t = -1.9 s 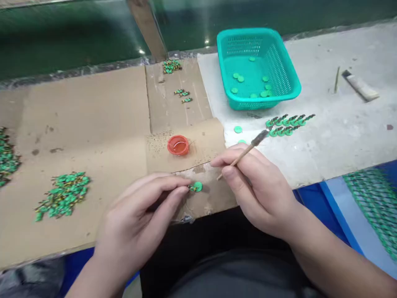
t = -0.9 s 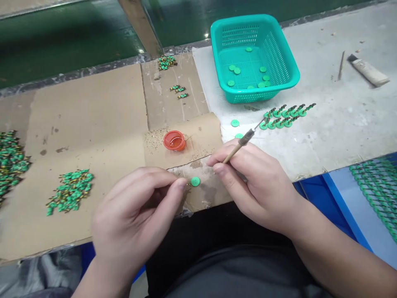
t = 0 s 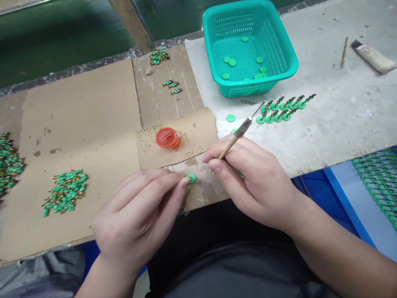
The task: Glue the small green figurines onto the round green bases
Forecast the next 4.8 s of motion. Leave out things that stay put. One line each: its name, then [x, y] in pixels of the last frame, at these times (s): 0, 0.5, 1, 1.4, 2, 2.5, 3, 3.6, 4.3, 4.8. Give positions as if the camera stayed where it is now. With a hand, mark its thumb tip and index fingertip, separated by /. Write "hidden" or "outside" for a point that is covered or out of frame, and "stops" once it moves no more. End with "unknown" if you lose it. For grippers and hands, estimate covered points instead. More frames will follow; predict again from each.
wooden glue applicator stick: [231, 142] [228, 145] [231, 143] [232, 143] [233, 142] [233, 144] [234, 151] [225, 144] [220, 152] [230, 153]
left hand: [180, 185]/[186, 189] [184, 180]/[186, 188] [186, 180]/[187, 177] [177, 179]/[177, 181] [180, 178]/[183, 181] [182, 178]/[182, 181] [183, 182]/[187, 186] [184, 182]/[183, 186] stops
right hand: [208, 165]/[208, 178] [210, 165]/[207, 179] [213, 165]/[210, 179] [212, 165]/[211, 179] [212, 165]/[210, 178] [212, 165]/[209, 175] [215, 169]/[203, 176] [205, 167]/[212, 179] [193, 169]/[213, 183] [199, 166]/[211, 181]

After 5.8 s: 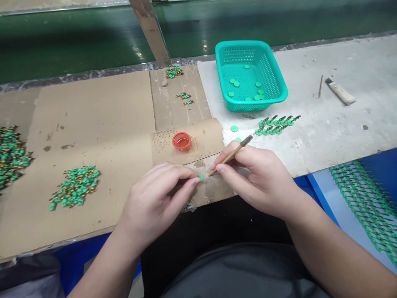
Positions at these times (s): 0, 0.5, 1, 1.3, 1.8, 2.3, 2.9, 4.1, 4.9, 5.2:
wooden glue applicator stick: [233, 154] [229, 157] [219, 155] [212, 157] [209, 156] [197, 160] [221, 168] [220, 174] [225, 165] [232, 172]
right hand: [218, 167]/[221, 177] [211, 168]/[219, 179] [205, 171]/[207, 175] [200, 176]/[211, 177] [201, 174]/[198, 173] [197, 176]/[199, 181] [205, 180]/[209, 185] [203, 181]/[207, 191] [209, 174]/[213, 187] [212, 176]/[215, 188]

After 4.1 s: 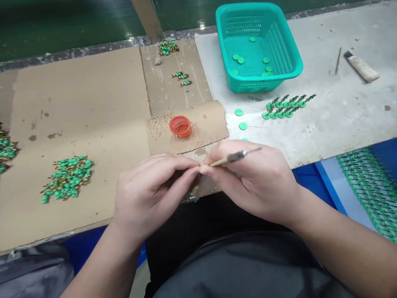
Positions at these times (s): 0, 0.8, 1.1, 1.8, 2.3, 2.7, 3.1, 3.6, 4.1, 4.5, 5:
wooden glue applicator stick: [225, 161] [230, 149] [238, 157] [228, 158] [217, 164] [251, 141] [250, 147] [247, 152] [250, 152] [254, 165] [334, 195]
small green figurine: hidden hidden hidden hidden hidden hidden [192, 166] [200, 208] [221, 228] [243, 110] [310, 94]
round green base: [203, 166] [203, 166] [203, 166] [203, 166] [203, 166] [202, 166] [199, 169] [211, 220] [234, 241] [247, 119] [300, 107]
left hand: [195, 169]/[196, 171] [195, 169]/[195, 170] [195, 169]/[196, 170] [196, 168]/[195, 171] [193, 168]/[197, 171] [192, 167]/[194, 169] [179, 167]/[188, 168] [196, 187]/[189, 209] unknown
right hand: [205, 169]/[210, 180] [211, 161]/[217, 174] [216, 163]/[219, 176] [206, 165]/[213, 177] [205, 166]/[210, 182] [225, 151]/[227, 159] [232, 154]/[234, 160] [233, 156]/[232, 163] [234, 159]/[232, 165] [242, 177]/[247, 182] [328, 203]/[335, 218]

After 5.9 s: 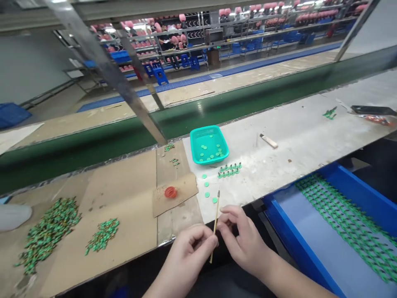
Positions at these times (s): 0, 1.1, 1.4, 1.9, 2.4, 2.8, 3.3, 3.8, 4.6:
wooden glue applicator stick: [215, 226] [194, 214] [196, 218] [190, 177] [176, 182] [176, 181] [174, 183] [181, 214] [185, 210]
round green base: [207, 195] [189, 210] stops
left hand: [219, 236]/[209, 259] [150, 245]/[158, 254] [163, 239]/[172, 240] [179, 226]/[183, 216] [184, 231]/[183, 217] [183, 230]/[184, 218] [184, 231]/[183, 217] [184, 232]/[184, 218] [184, 233]/[185, 223]
right hand: [220, 226]/[214, 219] [192, 211]/[187, 216] [185, 207]/[185, 208] [176, 181]/[171, 185] [162, 192]/[169, 199] [165, 191]/[170, 198] [164, 191]/[169, 199] [178, 211]/[174, 214] [181, 210]/[177, 214]

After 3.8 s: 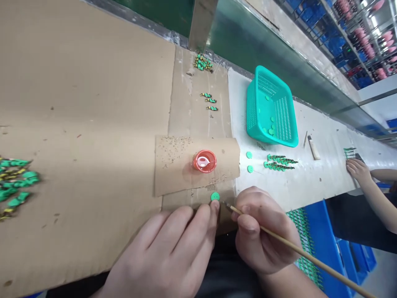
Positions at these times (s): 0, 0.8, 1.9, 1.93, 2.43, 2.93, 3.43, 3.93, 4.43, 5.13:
wooden glue applicator stick: [298, 251] [293, 237] [290, 171] [287, 169] [281, 167] [268, 208] [255, 250] [256, 247] [270, 246] [239, 213]
right hand: [245, 214]/[238, 219] [234, 207]/[232, 216] [215, 159]/[220, 180] stops

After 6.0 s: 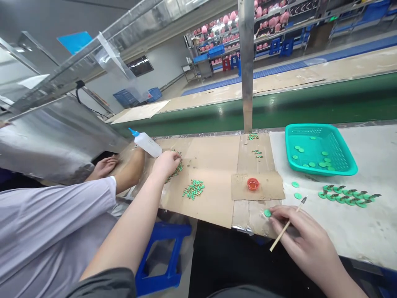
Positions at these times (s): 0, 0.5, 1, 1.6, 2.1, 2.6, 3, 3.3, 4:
wooden glue applicator stick: [288, 223] [286, 226] [287, 229] [270, 248] [285, 256] [300, 264] [310, 217] [312, 204] [309, 205]
small green figurine: hidden hidden hidden [242, 234] [265, 256] [264, 247] [256, 210] [266, 207] [266, 206]
left hand: [184, 160]/[178, 158] [183, 159]/[179, 155] [178, 154]/[175, 154] [241, 236]/[239, 225] [276, 284]/[265, 253] [262, 253]/[260, 243] [257, 210]/[251, 209] [264, 207]/[262, 208] [261, 208]/[267, 207]
right hand: [273, 220]/[272, 219] [274, 220]/[272, 219] [274, 221]/[272, 221] [251, 237]/[252, 245] unknown

